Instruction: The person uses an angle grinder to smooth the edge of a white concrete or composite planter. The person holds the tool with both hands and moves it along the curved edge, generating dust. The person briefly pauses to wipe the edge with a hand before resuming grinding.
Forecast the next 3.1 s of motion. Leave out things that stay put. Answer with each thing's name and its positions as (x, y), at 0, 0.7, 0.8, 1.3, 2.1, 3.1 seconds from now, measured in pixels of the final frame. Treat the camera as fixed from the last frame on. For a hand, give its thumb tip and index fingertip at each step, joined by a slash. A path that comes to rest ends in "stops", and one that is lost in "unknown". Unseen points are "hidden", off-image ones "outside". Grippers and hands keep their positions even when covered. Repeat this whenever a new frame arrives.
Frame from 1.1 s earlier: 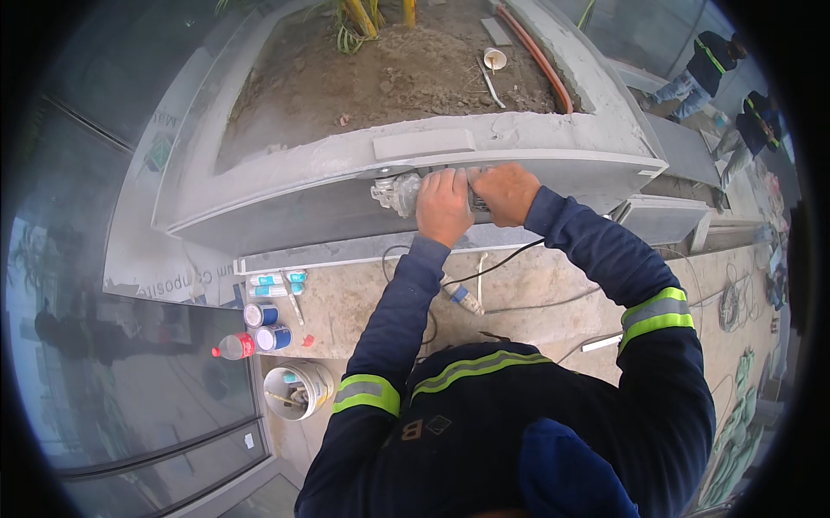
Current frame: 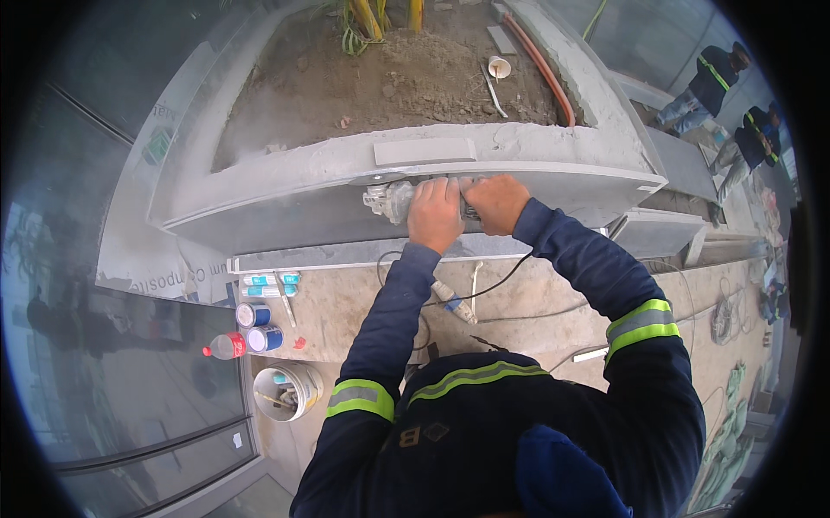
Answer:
corded angle grinder: (418, 201) (414, 201) (384, 204) (378, 202) (578, 298) (599, 295)
thin gray offcut strip: hidden hidden hidden hidden (268, 194) (278, 123)
left hand: (452, 204)/(454, 187) (448, 206)/(450, 189) (417, 205)/(417, 192) (387, 249)/(388, 231) (287, 195)/(283, 186) (412, 157)/(407, 132)
right hand: (485, 214)/(473, 193) (481, 212)/(471, 193) (449, 215)/(438, 192) (407, 271)/(415, 247) (534, 350)/(541, 346) (555, 344)/(560, 338)

